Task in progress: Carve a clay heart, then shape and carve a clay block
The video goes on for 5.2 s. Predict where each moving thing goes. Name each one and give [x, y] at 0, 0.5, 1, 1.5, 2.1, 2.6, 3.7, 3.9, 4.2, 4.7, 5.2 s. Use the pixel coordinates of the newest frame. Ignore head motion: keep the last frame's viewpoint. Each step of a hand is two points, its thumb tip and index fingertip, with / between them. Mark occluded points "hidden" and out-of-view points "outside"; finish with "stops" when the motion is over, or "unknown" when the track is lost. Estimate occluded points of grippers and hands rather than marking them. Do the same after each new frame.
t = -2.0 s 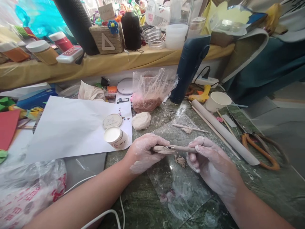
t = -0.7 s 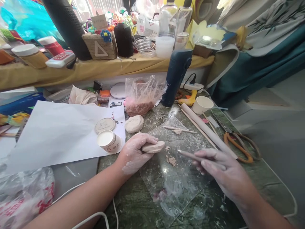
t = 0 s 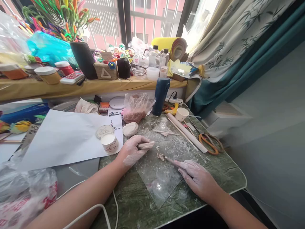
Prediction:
flat clay heart: [147, 146] [147, 146] [147, 146] [148, 146] [149, 148] [149, 147] [138, 135] [140, 136] [141, 138] stops
metal-tipped carving tool: [173, 163] [177, 168] [175, 167] [177, 167] [180, 167] [180, 167] [183, 162] [189, 157] [185, 155] [184, 155] [184, 147]
left hand: [149, 147]/[149, 144] [148, 148]/[149, 145] [148, 149]/[149, 146] [149, 148]/[149, 146] [147, 151]/[150, 148] [151, 151]/[156, 143] [141, 135]/[141, 127] [141, 134]/[143, 129] [139, 140]/[147, 131] [142, 138]/[151, 135] [138, 132]/[147, 131]
right hand: [182, 173]/[173, 164] [183, 177]/[174, 164] [184, 178]/[172, 163] [184, 177]/[173, 162] [186, 177]/[179, 162] [185, 175]/[177, 162] [186, 170]/[181, 157] [189, 162]/[186, 150] [186, 158]/[182, 150] [185, 158]/[182, 150] [193, 147]/[190, 149]

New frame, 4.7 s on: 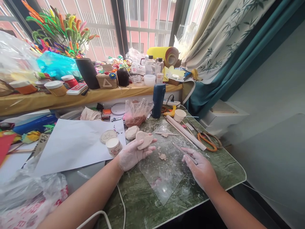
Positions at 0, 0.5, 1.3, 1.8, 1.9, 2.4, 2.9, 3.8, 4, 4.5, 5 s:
flat clay heart: [144, 139] [143, 140] [142, 145] [144, 144] [144, 143] [141, 138] [145, 139] [145, 140] [146, 144] stops
metal-tipped carving tool: [184, 153] [183, 145] [170, 144] [172, 140] [172, 141] [173, 138] [173, 140] [175, 142] [171, 143] [168, 137] [168, 145]
left hand: [144, 140]/[151, 136] [139, 134]/[148, 133] [137, 135]/[146, 136] [142, 134]/[152, 136] [142, 135]/[151, 135] [144, 138]/[146, 135] [149, 140]/[147, 134] [149, 140]/[145, 139] [150, 139]/[147, 139] [149, 146]/[146, 137] [149, 151]/[151, 139]
right hand: [185, 156]/[182, 149] [191, 145]/[189, 147] [175, 143]/[175, 145] [177, 136]/[174, 137] [178, 136]/[174, 137] [179, 135]/[174, 135] [176, 137]/[172, 138] [180, 135]/[175, 137] [176, 136]/[172, 139] [172, 135]/[166, 135] [168, 143]/[167, 144]

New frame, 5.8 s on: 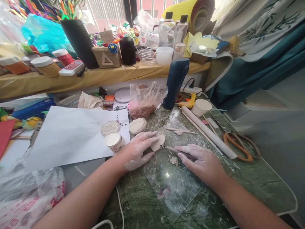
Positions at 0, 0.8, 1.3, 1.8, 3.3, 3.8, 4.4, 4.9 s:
metal-tipped carving tool: [178, 152] [181, 151] [181, 152] [180, 153] [177, 155] [176, 155] [186, 156] [193, 165]
right hand: [181, 155]/[175, 149] [181, 153]/[176, 149] [181, 154]/[175, 150] [180, 154]/[174, 150] [180, 156]/[172, 152] [179, 156]/[173, 154] [191, 160]/[185, 155] [205, 172]/[192, 165]

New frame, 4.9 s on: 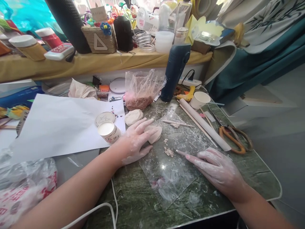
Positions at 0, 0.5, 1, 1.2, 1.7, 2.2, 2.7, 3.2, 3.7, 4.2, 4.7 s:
metal-tipped carving tool: [187, 156] [201, 142] [178, 133] [177, 135] [176, 134] [176, 135] [176, 136] [176, 138] [172, 140] stops
left hand: [149, 145]/[159, 132] [155, 158]/[161, 135] [153, 146]/[154, 124] [151, 143]/[153, 122] [151, 142]/[154, 124] stops
right hand: [198, 162]/[186, 156] [205, 148]/[199, 140] [184, 139]/[177, 131] [179, 137]/[174, 132] [179, 137]/[175, 134] [179, 137]/[173, 134] [179, 138]/[173, 137] [179, 139]/[173, 137] [177, 141]/[171, 139] stops

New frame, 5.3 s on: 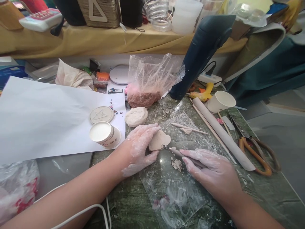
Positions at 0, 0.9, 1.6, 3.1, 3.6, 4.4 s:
metal-tipped carving tool: [184, 156] [184, 157] [180, 158] [180, 151] [180, 151] [183, 146]
right hand: [187, 158]/[180, 154] [186, 157]/[180, 153] [183, 159]/[177, 154] [181, 154]/[175, 149] [181, 154]/[175, 149] [183, 149]/[179, 144]

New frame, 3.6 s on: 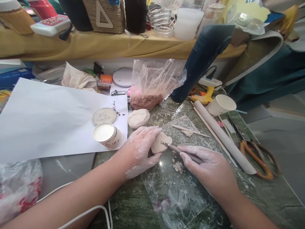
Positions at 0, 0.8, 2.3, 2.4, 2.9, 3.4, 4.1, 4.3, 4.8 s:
metal-tipped carving tool: [182, 153] [184, 148] [190, 156] [191, 156] [186, 158] [188, 160] [187, 161] [189, 161] [194, 182]
right hand: [183, 155]/[177, 151] [184, 151]/[180, 146] [193, 160]/[188, 154] [193, 160]/[188, 155] [191, 163]/[185, 158] [190, 163]/[183, 159] [189, 165]/[183, 160] [193, 166]/[188, 161] [218, 205]/[195, 197]

